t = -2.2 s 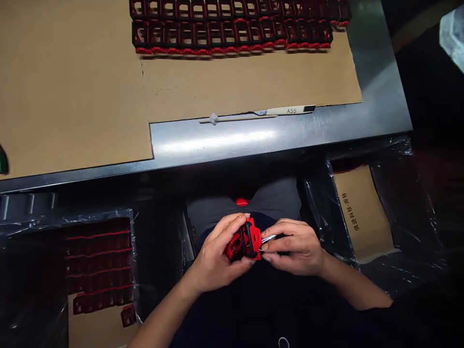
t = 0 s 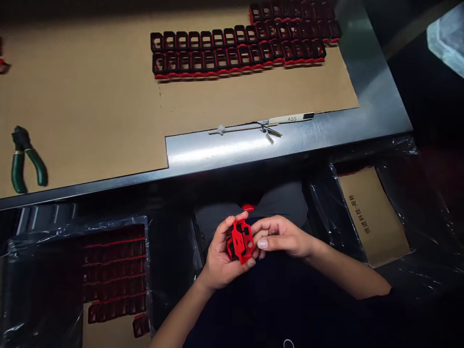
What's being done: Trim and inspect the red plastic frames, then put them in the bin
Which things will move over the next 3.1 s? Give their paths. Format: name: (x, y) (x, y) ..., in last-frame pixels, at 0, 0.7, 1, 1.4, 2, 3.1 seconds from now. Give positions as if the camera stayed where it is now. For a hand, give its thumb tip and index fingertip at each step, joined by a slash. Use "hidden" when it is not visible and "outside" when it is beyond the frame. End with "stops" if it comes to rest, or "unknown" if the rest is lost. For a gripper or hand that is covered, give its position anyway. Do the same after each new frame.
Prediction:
red and black plastic frame: (243, 241) (242, 243) (243, 240) (244, 236) (259, 221) (342, 177)
red and black plastic frame: (231, 247) (230, 248) (232, 246) (238, 240) (246, 231) (242, 222)
left hand: (252, 262)/(232, 217) (257, 265)/(240, 226) (260, 258)/(241, 223) (263, 249)/(242, 219) (264, 240)/(251, 208) (248, 207)/(241, 198)
right hand: (258, 249)/(244, 244) (246, 246)/(244, 236) (245, 243)/(246, 233) (245, 241)/(247, 230) (265, 222)/(260, 214) (334, 178)/(333, 173)

